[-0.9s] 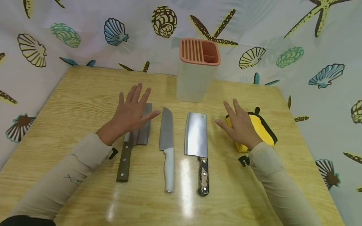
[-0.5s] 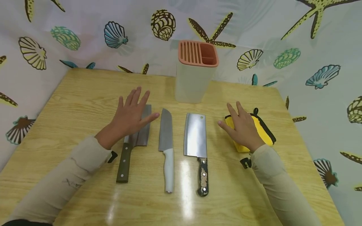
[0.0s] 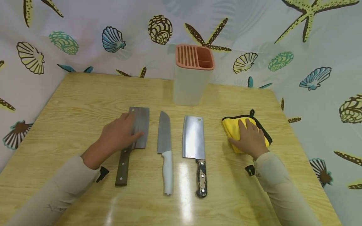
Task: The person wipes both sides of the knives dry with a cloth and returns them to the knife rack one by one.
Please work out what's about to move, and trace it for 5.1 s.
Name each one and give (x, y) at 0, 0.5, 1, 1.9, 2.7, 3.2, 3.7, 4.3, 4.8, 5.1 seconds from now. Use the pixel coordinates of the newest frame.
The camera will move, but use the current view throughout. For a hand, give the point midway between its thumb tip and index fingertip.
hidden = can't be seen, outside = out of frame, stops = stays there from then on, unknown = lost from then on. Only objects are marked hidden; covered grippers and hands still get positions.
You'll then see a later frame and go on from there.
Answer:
cleaver with olive-brown handle: (139, 140) (139, 140) (135, 131) (151, 120) (194, 93) (199, 93) (193, 131) (186, 120) (187, 97) (196, 86)
yellow cloth with black trim: (245, 128) (245, 128) (247, 124) (241, 116) (194, 121) (198, 124) (209, 96) (215, 82) (183, 129) (189, 116)
left hand: (141, 124) (130, 154) (130, 152) (147, 140) (180, 149) (181, 154) (180, 158) (181, 152) (174, 146) (181, 148)
right hand: (231, 129) (231, 132) (238, 126) (246, 114) (194, 131) (192, 132) (206, 107) (230, 82) (185, 140) (190, 127)

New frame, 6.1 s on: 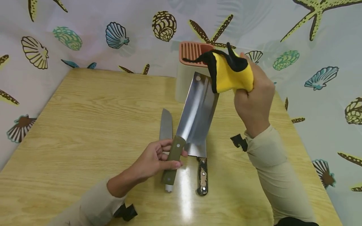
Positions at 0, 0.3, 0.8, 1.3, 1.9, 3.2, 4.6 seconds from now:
cleaver with olive-brown handle: (193, 123) (188, 119) (184, 101) (194, 93) (193, 127) (192, 121) (195, 81)
yellow cloth with black trim: (229, 72) (212, 100) (184, 139) (188, 126) (203, 93) (203, 84) (187, 115)
left hand: (183, 152) (185, 150) (178, 143) (183, 146) (189, 145) (185, 144) (182, 142)
right hand: (237, 68) (227, 91) (184, 141) (193, 130) (202, 95) (204, 86) (185, 114)

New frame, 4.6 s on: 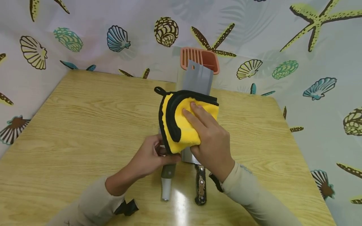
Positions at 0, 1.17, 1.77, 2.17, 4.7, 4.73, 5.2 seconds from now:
cleaver with olive-brown handle: (197, 87) (194, 122) hidden hidden (189, 120) (189, 118) (188, 99)
yellow cloth with black trim: (187, 121) (231, 99) (173, 146) (184, 120) hidden hidden (181, 147)
left hand: (181, 148) (188, 155) unknown
right hand: (185, 120) (238, 91) (170, 145) (186, 117) unknown

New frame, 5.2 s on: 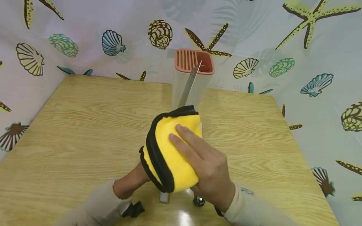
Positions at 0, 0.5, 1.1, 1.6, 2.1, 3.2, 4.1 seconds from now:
cleaver with olive-brown handle: (183, 100) (187, 111) (191, 125) (185, 119) hidden (178, 123) hidden
yellow cloth with black trim: (173, 148) (185, 123) (218, 90) (229, 97) (179, 130) (232, 86) (164, 133)
right hand: (176, 142) (186, 121) (223, 87) (235, 88) (179, 127) (236, 76) (171, 132)

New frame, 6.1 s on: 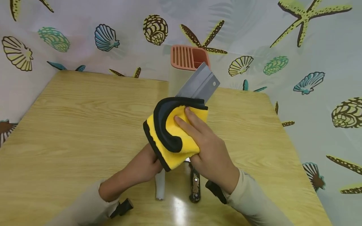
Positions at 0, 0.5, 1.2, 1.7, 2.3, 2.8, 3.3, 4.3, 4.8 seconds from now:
cleaver with olive-brown handle: (196, 91) (180, 119) (180, 95) (183, 105) (186, 118) (174, 98) (177, 104) (182, 115) (179, 99)
yellow cloth with black trim: (175, 131) (207, 96) (191, 122) (172, 127) (233, 85) (197, 114) (166, 123) (232, 70) (167, 129)
left hand: (172, 153) (177, 143) (175, 141) unknown
right hand: (187, 131) (213, 99) (202, 120) (182, 126) (228, 93) (205, 113) (176, 120) (233, 80) (177, 119)

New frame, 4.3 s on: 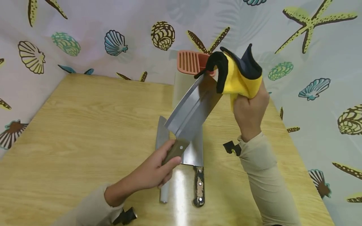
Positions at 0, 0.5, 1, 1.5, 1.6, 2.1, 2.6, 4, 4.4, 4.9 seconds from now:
cleaver with olive-brown handle: (188, 118) (186, 103) (183, 87) (176, 124) (179, 122) (166, 118) (125, 126) (120, 132) stops
yellow cloth with black trim: (238, 75) (174, 131) (170, 127) (193, 92) (198, 88) (241, 82) (245, 93) (233, 102) (233, 104) (228, 107)
right hand: (239, 84) (185, 122) (177, 123) (197, 92) (202, 88) (242, 84) (247, 92) (236, 103) (235, 106) (231, 110)

